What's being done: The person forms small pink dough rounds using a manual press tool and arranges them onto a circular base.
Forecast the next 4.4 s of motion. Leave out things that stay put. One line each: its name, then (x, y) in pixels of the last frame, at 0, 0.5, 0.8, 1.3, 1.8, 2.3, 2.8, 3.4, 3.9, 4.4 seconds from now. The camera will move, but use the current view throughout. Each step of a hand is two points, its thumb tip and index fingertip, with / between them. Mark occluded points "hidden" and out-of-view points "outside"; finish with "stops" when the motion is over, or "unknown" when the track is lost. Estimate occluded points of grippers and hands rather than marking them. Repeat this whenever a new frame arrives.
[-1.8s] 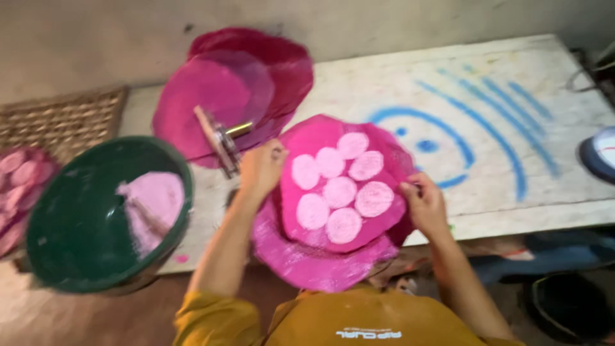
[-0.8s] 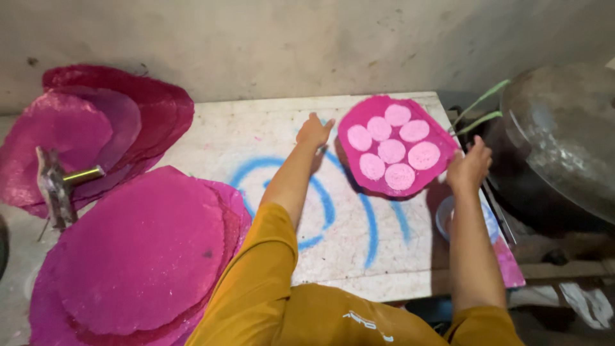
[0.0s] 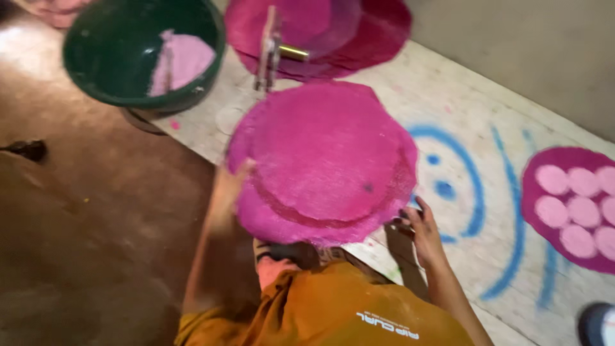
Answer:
wooden press half with brass barrel: (276, 51) (276, 51) (267, 74) (271, 48) (215, 197) (120, 172) (114, 84) (107, 94) (95, 72) (92, 60)
wooden press half with white plunger: (266, 48) (266, 48) (256, 68) (286, 39) (255, 208) (118, 158) (137, 49) (135, 59) (119, 42) (104, 26)
small white ring mold: (232, 119) (232, 119) (227, 145) (260, 142) (295, 148) stops
green plastic basin of pink dough: (144, 50) (144, 50) (144, 50) (144, 50) (144, 50) (144, 50) (144, 50) (207, 93) (149, 61) (149, 61)
long dough knife: (167, 63) (167, 63) (167, 63) (167, 63) (167, 63) (167, 63) (167, 63) (167, 63) (167, 63) (133, 86)
left hand: (253, 161)/(232, 143) (239, 189)/(233, 175) (235, 164)/(238, 155) (253, 161)/(253, 156) (260, 219)/(282, 200) (144, 161)/(164, 155) (120, 102)/(145, 99) (133, 107)/(133, 96) (120, 79)/(113, 59) (115, 66)/(99, 40)
right hand: (413, 210)/(416, 199) (281, 141)/(293, 115) (262, 85)/(280, 61) (292, 97)/(294, 76) (291, 221)/(290, 189) (145, 160)/(161, 171) (168, 38)/(146, 24) (253, 77)/(260, 78) (174, 67)/(165, 67) (145, 77)/(148, 67)

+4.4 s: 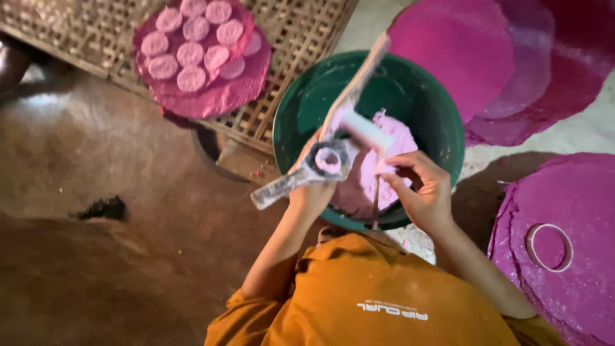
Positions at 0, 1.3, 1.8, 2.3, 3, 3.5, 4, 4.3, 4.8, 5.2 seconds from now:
wooden press half with brass barrel: (327, 161) (303, 159) (302, 145) (305, 151) (298, 150) (326, 167) (315, 169) (330, 162) (328, 164) (325, 161)
wooden press half with white plunger: (341, 115) (316, 105) (315, 95) (316, 102) (302, 102) (359, 114) (349, 133) (368, 123) (363, 122) (371, 110)
long dough knife: (377, 192) (429, 150) (429, 150) (418, 142) (392, 206) (409, 162) (394, 176) (458, 169) (455, 180) (407, 147)
left hand: (342, 159)/(327, 129) (334, 151)/(314, 127) (329, 141)/(315, 119) (330, 145)/(313, 124) (324, 139)/(303, 118) (352, 169)/(336, 131) (339, 168)/(337, 161) (353, 163)/(350, 132) (353, 169)/(346, 126) (336, 153)/(331, 108)
right hand: (384, 177)/(388, 163) (341, 212)/(322, 198) (343, 157)/(338, 145) (428, 151)/(427, 145) (406, 225)/(378, 202) (433, 163)/(415, 158) (427, 185)/(405, 173) (386, 178)/(384, 171) (377, 182)/(379, 175) (458, 173)/(448, 156)

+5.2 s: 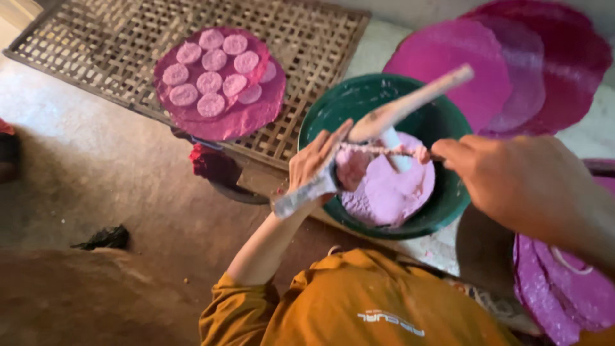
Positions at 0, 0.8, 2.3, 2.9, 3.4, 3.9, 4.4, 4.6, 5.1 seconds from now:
wooden press half with brass barrel: (336, 171) (323, 138) (489, 260) outside (591, 253) (565, 244) (557, 229) (555, 238) (563, 233)
wooden press half with white plunger: (380, 120) (338, 86) (592, 308) outside outside (602, 237) (592, 226) (592, 235) (599, 230)
long dough knife: (418, 154) (360, 161) (386, 179) stops
left hand: (343, 163)/(337, 120) (338, 139)/(318, 105) (524, 286)/(512, 266) outside (546, 167)/(560, 180) (510, 167)/(527, 180) (515, 147)/(527, 163) (517, 160)/(528, 175) (529, 155)/(537, 170)
right hand: (468, 176)/(456, 161) (374, 185)/(364, 153) (593, 315)/outside outside outside outside outside/(600, 284) outside/(611, 302) outside/(601, 279)

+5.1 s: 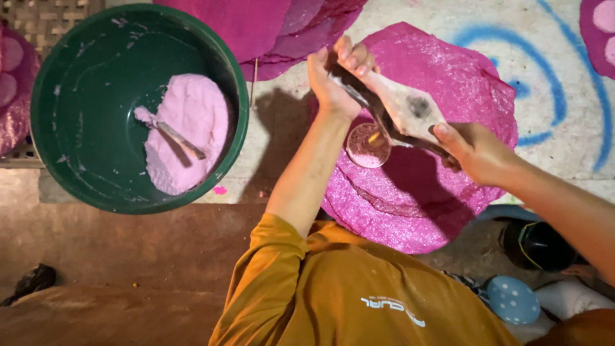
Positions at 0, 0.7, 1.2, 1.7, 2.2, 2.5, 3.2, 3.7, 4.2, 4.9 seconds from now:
wooden press half with brass barrel: (382, 123) (470, 121) (500, 125) (411, 129) (373, 109) (382, 110) (399, 107) (509, 137) (507, 146) (498, 149)
wooden press half with white plunger: (411, 108) (517, 131) (546, 140) (445, 111) (392, 88) (406, 89) (435, 92) (540, 142) (536, 150) (524, 153)
small white ring mold: (368, 145) (378, 151) (379, 107) (374, 120) (374, 120) (374, 120) (374, 120) (373, 113) stops
left hand: (323, 44)/(338, 60) (380, 179)/(376, 116) (379, 139)/(372, 77) (386, 53)/(405, 44) (322, 29)/(328, 49) (340, 39)/(344, 56) (363, 49)/(379, 51) (374, 140)/(386, 123) (377, 136)/(384, 127) (382, 131)/(386, 110)
right hand: (435, 127)/(432, 150) (537, 165)/(474, 153) (565, 178)/(501, 156) (474, 134)/(451, 169) (422, 100)/(428, 135) (435, 101)/(441, 126) (468, 106)/(471, 142) (563, 180)/(496, 172) (552, 196)/(496, 179) (542, 194)/(490, 176)

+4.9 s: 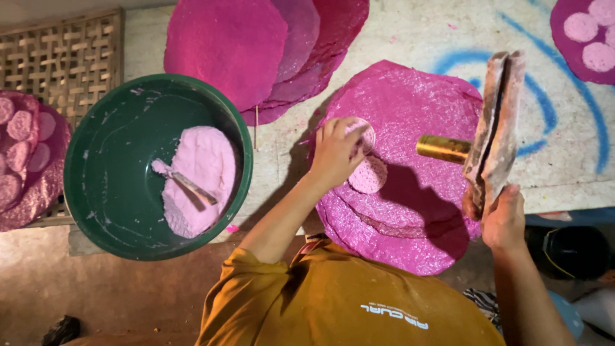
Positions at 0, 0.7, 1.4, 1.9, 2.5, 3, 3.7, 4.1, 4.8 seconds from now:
wooden press half with brass barrel: (476, 154) (331, 241) (72, 257) (95, 226) (105, 223) (55, 231) (51, 230) (79, 214) (83, 218)
wooden press half with white plunger: (501, 154) (365, 267) (206, 225) (106, 178) (110, 175) (17, 188) (9, 191) (46, 164) (69, 170)
small white ring mold: (356, 136) (316, 140) stops
long dough knife: (188, 185) (188, 185) (188, 185) (188, 185) (188, 185) (163, 158) (176, 203) (165, 174) (97, 184)
left hand: (364, 150)/(365, 131) (344, 244)/(338, 199) (100, 281)/(128, 258) (119, 241)/(114, 222) (129, 237)/(124, 219) (66, 210)/(33, 207) (62, 212)/(23, 209) (100, 203)/(57, 193) (100, 205)/(73, 192)
right hand: (523, 191)/(476, 180) (380, 268)/(372, 219) (222, 199)/(214, 191) (96, 207)/(35, 220) (112, 190)/(65, 225) (178, 163)/(176, 152) (201, 198)/(179, 198) (180, 175)/(173, 167) (128, 171)/(111, 169)

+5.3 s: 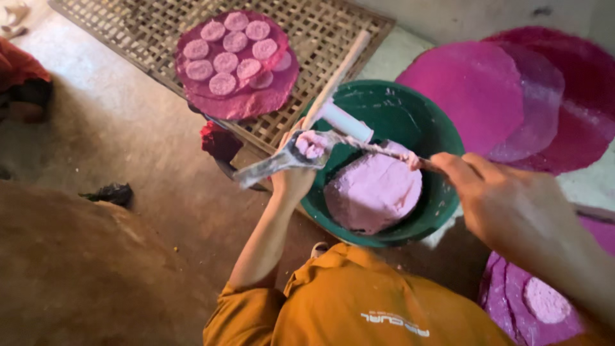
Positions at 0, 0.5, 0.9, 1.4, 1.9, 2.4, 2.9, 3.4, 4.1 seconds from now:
wooden press half with brass barrel: (307, 149) (331, 142) (295, 132) (395, 211) (416, 239) outside (578, 254) (583, 255) outside
wooden press half with white plunger: (322, 104) (331, 84) (308, 91) (509, 201) (475, 274) outside outside outside outside
long dough knife: (408, 160) (386, 159) (374, 190) (385, 192) (397, 194) stops
left hand: (323, 143)/(322, 128) (342, 147)/(329, 123) (313, 138)/(306, 121) (400, 243)/(416, 222) (430, 281)/(445, 274) outside (581, 175)/(592, 191) (590, 171)/(614, 188) (525, 259)/(552, 249)
right hand: (450, 189)/(431, 163) (398, 185)/(393, 164) (400, 213)/(387, 191) (533, 200)/(516, 135) (477, 294)/(489, 249) outside/(596, 339) outside/(592, 331) outside/(587, 324) outside

